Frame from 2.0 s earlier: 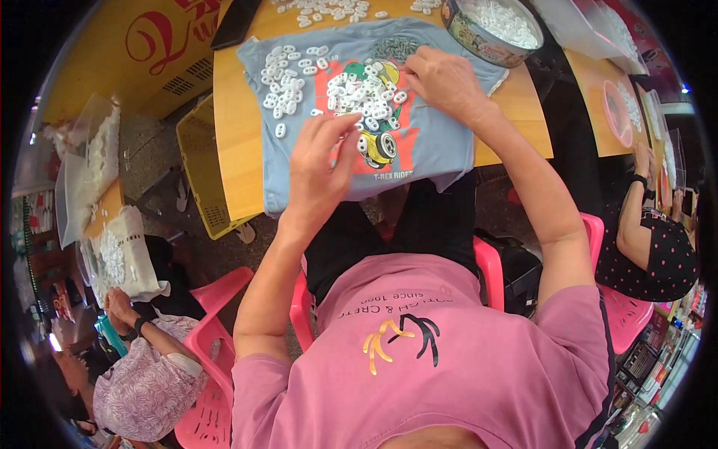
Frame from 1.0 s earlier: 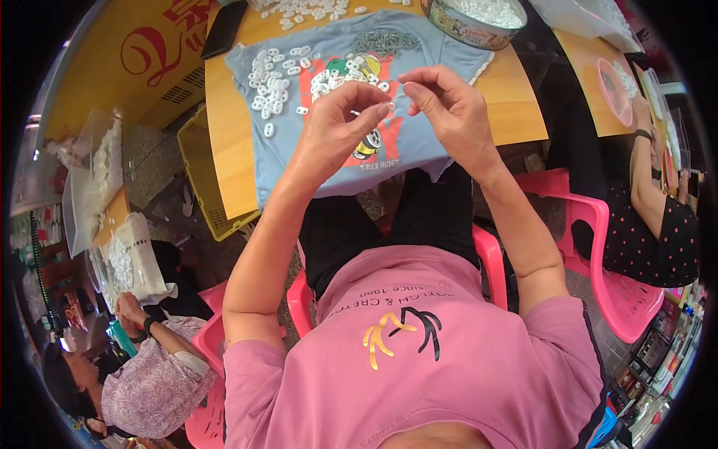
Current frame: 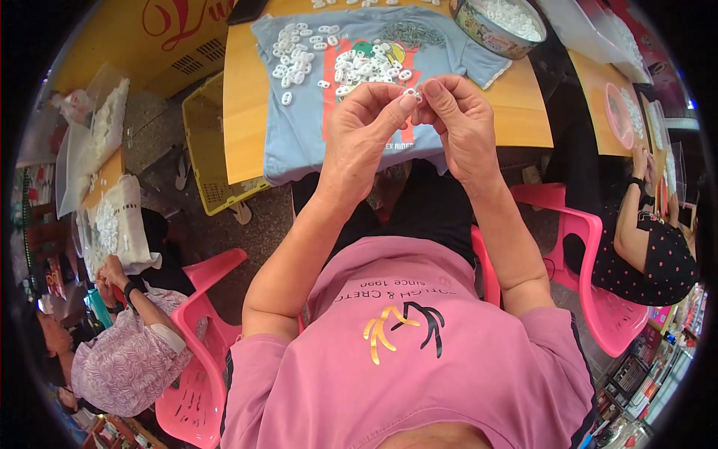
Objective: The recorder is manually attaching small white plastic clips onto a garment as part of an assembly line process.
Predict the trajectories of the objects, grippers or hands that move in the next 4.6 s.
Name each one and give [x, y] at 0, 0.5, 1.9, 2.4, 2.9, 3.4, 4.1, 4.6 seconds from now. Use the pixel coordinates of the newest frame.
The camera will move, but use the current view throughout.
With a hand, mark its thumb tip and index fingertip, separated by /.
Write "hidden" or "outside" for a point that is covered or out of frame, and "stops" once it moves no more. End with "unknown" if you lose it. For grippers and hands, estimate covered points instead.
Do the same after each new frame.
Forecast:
small white plastic clip insert: [412, 95] [415, 97] [406, 94] [401, 118] [367, 109] [377, 99] [394, 92] [387, 92]
left hand: [411, 98]/[410, 97] [414, 99]/[413, 101] [408, 96]/[404, 102] [404, 122]/[400, 120] [365, 113]/[365, 113] [376, 103]/[376, 103] [386, 94]/[391, 88] [379, 93]/[385, 88]
right hand: [435, 86]/[423, 87] [436, 85]/[419, 90] [420, 96]/[424, 90] [406, 120]/[409, 119] [405, 73]/[407, 65] [410, 73]/[412, 61] [432, 76]/[418, 66] [428, 87]/[416, 88]

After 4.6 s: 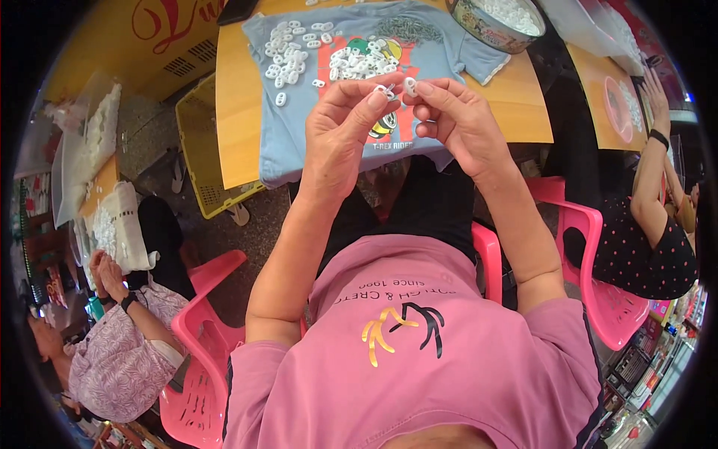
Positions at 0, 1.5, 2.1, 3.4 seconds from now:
small white plastic clip insert: [384, 91] [389, 98] [392, 99] [356, 118]
white oval plastic clip shell: [411, 86] [402, 90] [398, 93] [356, 118]
left hand: [375, 92]/[382, 87] [391, 101]/[387, 101] [393, 100]/[390, 103] [355, 122]/[382, 111]
right hand: [426, 85]/[414, 86] [412, 98]/[408, 83] [408, 103]/[403, 88] [376, 117]/[371, 78]

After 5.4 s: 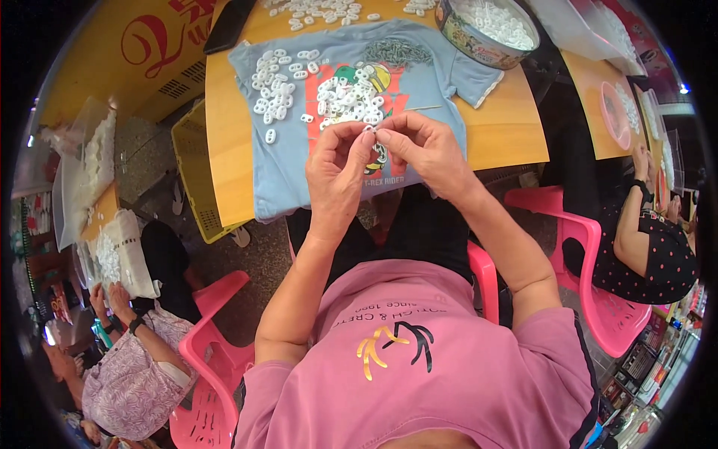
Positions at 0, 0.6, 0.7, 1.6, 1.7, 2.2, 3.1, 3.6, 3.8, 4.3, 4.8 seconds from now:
small white plastic clip insert: [371, 130] [363, 132] [364, 132] [356, 130] [358, 132] [363, 135] [363, 138] [358, 134] [357, 133] [361, 140] [367, 140]
left hand: [370, 135]/[367, 128] [363, 139]/[361, 133] [363, 139]/[362, 134] [352, 136]/[354, 132] [353, 136]/[356, 133] [360, 141]/[361, 135] [365, 146]/[361, 142] [356, 138]/[358, 137] [353, 140]/[356, 138] [361, 146]/[361, 142] [369, 145]/[368, 143]
right hand: [386, 130]/[381, 129] [407, 71]/[407, 66] [406, 71]/[407, 67] [398, 93]/[391, 86] [389, 115]/[379, 106] [383, 124]/[375, 124] [375, 134]/[371, 131] [372, 127]/[365, 128] [377, 125]/[363, 123] [377, 139]/[379, 131] [383, 142]/[385, 137]

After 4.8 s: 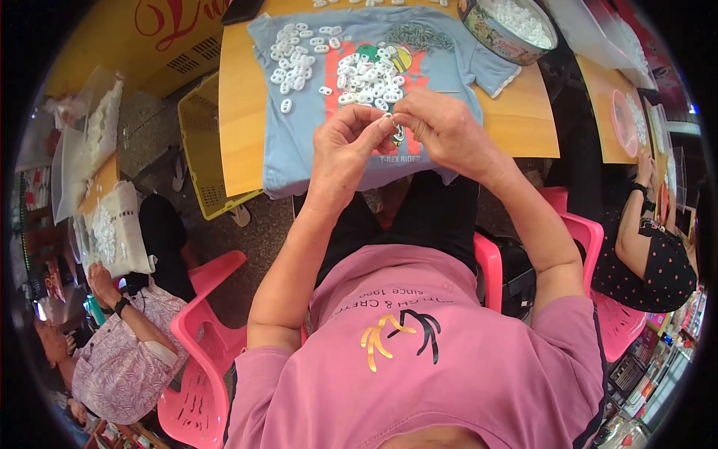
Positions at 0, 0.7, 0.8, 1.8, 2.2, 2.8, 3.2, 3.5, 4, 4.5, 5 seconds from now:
small white plastic clip insert: [388, 116] [389, 143] [386, 138] [348, 130] [382, 124] [391, 118] [394, 119] [392, 117] [395, 119] [393, 118] [367, 144]
white oval plastic clip shell: hidden hidden hidden hidden hidden [411, 105] [411, 105] [408, 108] [402, 113] [397, 112] [367, 144]
left hand: [391, 120]/[388, 120] [388, 147]/[388, 144] [383, 143]/[384, 139] [348, 135]/[348, 132] [381, 127]/[379, 119] [391, 122]/[391, 121] [395, 123]/[393, 123] [393, 122]/[391, 122] [393, 123]/[395, 123] [392, 129]/[389, 114] [364, 150]/[392, 139]
right hand: [404, 119]/[406, 114] [402, 143]/[407, 145] [401, 137]/[405, 139] [405, 116]/[394, 108] [403, 117]/[394, 102] [422, 113]/[413, 94] [423, 112]/[412, 93] [421, 119]/[411, 97] [415, 122]/[406, 103] [409, 121]/[399, 97] [385, 148]/[383, 95]

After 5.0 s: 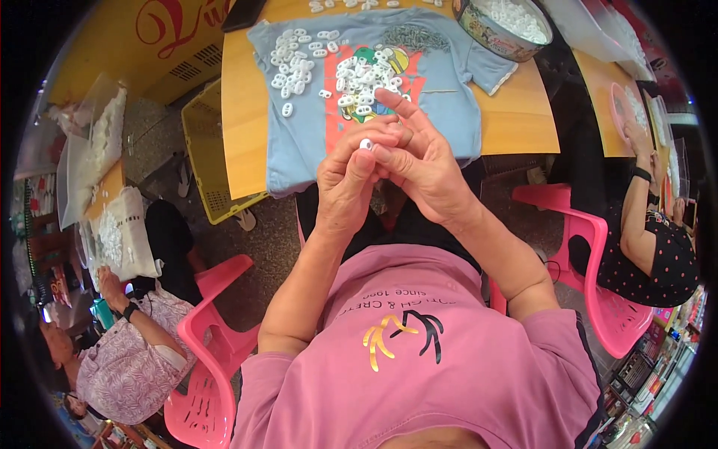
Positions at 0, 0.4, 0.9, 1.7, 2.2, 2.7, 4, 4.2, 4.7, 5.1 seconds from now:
small white plastic clip insert: [366, 145] [286, 136] hidden hidden hidden hidden hidden hidden hidden hidden
white oval plastic clip shell: [366, 145] [286, 136] hidden hidden hidden hidden hidden hidden hidden hidden
small white plastic clip insert: hidden hidden hidden hidden hidden hidden [400, 111] [399, 112] [401, 130] [402, 131]
left hand: [362, 150]/[390, 139] [289, 139]/[297, 115] [189, 147]/[178, 148] [351, 139]/[352, 124] [370, 142]/[373, 129] [369, 146]/[372, 135] [395, 119]/[396, 117] [400, 122]/[398, 120] [395, 133]/[393, 129] unknown
right hand: [383, 148]/[380, 97] [384, 133]/[372, 103] [431, 68]/[434, 61] [412, 110]/[412, 95] [406, 95]/[408, 86] [404, 85]/[405, 77] [411, 116]/[401, 95] [412, 118]/[405, 103] [436, 58]/[434, 53] [415, 57]/[415, 52]

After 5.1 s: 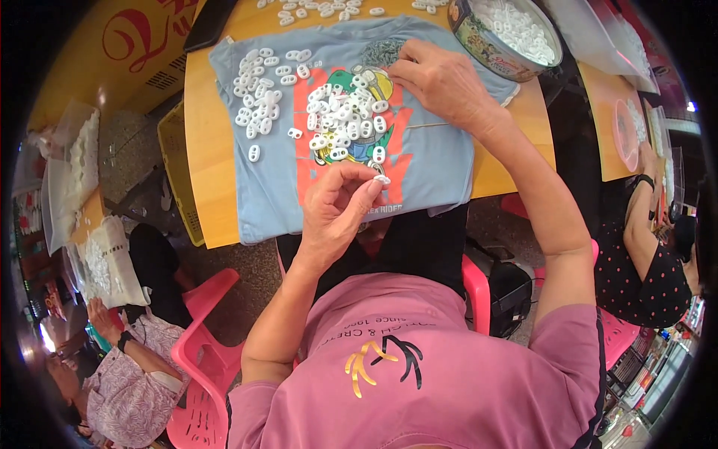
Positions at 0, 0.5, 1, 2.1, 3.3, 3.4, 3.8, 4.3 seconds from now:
small white plastic clip insert: [382, 176] [383, 179] [382, 176] [374, 173] [364, 164] [364, 165] [370, 162] [379, 201]
right hand: [400, 77]/[400, 71] [397, 77]/[402, 70] [404, 80]/[409, 73] [392, 158]/[377, 158] [380, 163]/[375, 155] [379, 164]/[374, 157] [383, 166]/[382, 160] [389, 204]/[400, 200]

